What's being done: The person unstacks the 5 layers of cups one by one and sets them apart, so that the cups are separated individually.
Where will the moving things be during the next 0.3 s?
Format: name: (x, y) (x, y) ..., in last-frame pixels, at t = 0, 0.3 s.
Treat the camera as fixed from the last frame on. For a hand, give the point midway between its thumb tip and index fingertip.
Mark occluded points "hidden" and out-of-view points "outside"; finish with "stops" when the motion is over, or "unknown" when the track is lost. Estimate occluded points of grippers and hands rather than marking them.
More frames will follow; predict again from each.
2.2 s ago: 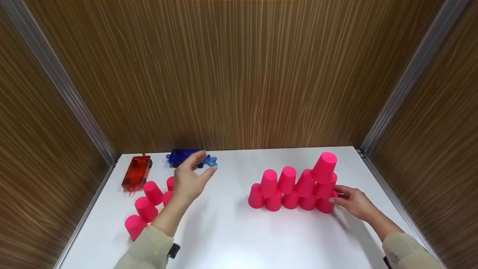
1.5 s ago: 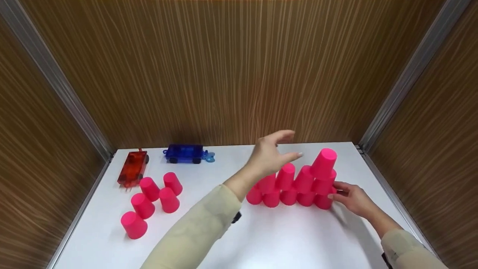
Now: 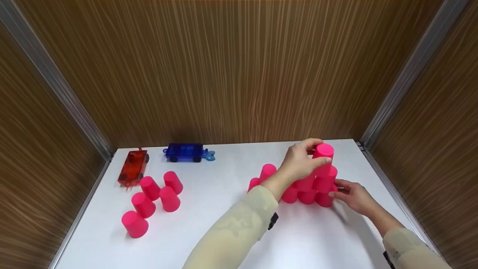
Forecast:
pink plastic cup: (323, 158) (302, 152)
left hand: (330, 148) (313, 143)

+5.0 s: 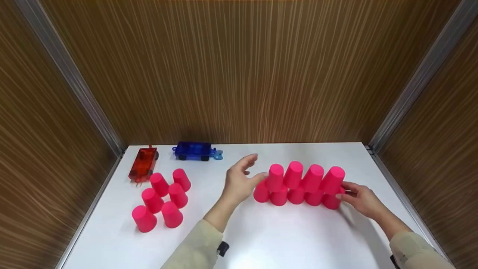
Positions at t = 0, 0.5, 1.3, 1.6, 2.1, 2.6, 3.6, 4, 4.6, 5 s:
pink plastic cup: (275, 177) (275, 177) (274, 175) (254, 166) (214, 168) (207, 175) stops
left hand: (266, 161) (281, 166) (279, 166) (257, 158) (218, 160) (210, 168) (207, 170) (206, 170) (208, 165) (239, 153)

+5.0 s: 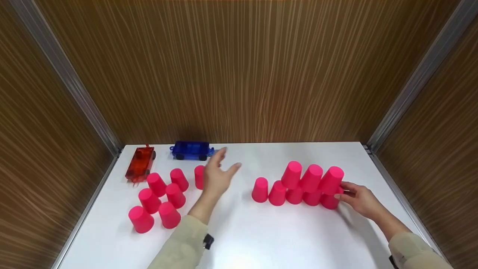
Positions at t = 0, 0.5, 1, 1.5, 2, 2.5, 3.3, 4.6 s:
pink plastic cup: (291, 174) (291, 174) (293, 173) (274, 171) (221, 180) (202, 189) (197, 192) (197, 192)
left hand: (238, 153) (295, 161) (297, 167) (278, 165) (224, 175) (206, 184) (201, 187) (225, 165)

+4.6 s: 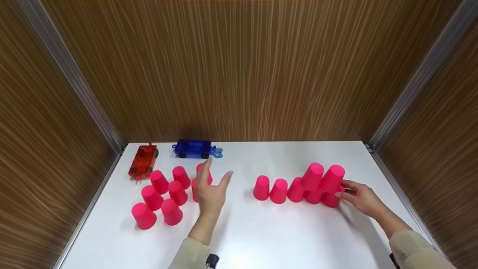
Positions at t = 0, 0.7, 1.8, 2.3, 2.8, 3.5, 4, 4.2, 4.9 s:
pink plastic cup: (312, 176) (312, 176) (313, 175) (307, 170) (271, 165) (228, 183) (205, 201) (200, 205) (195, 209)
left hand: (227, 163) (312, 155) (319, 168) (314, 164) (276, 158) (230, 177) (207, 194) (201, 197) (196, 202)

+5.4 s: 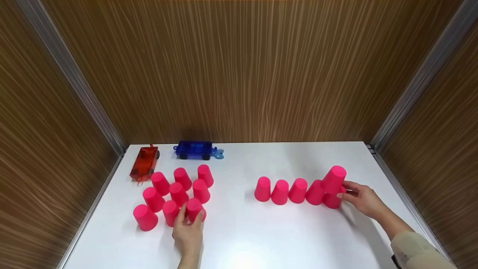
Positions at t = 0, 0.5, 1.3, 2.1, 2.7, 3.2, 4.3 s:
pink plastic cup: (334, 179) (334, 179) (334, 179) (334, 179) (334, 179) (334, 179) (296, 160)
left hand: (197, 205) (196, 205) (210, 183) (312, 157) (339, 167) (341, 170) (304, 154)

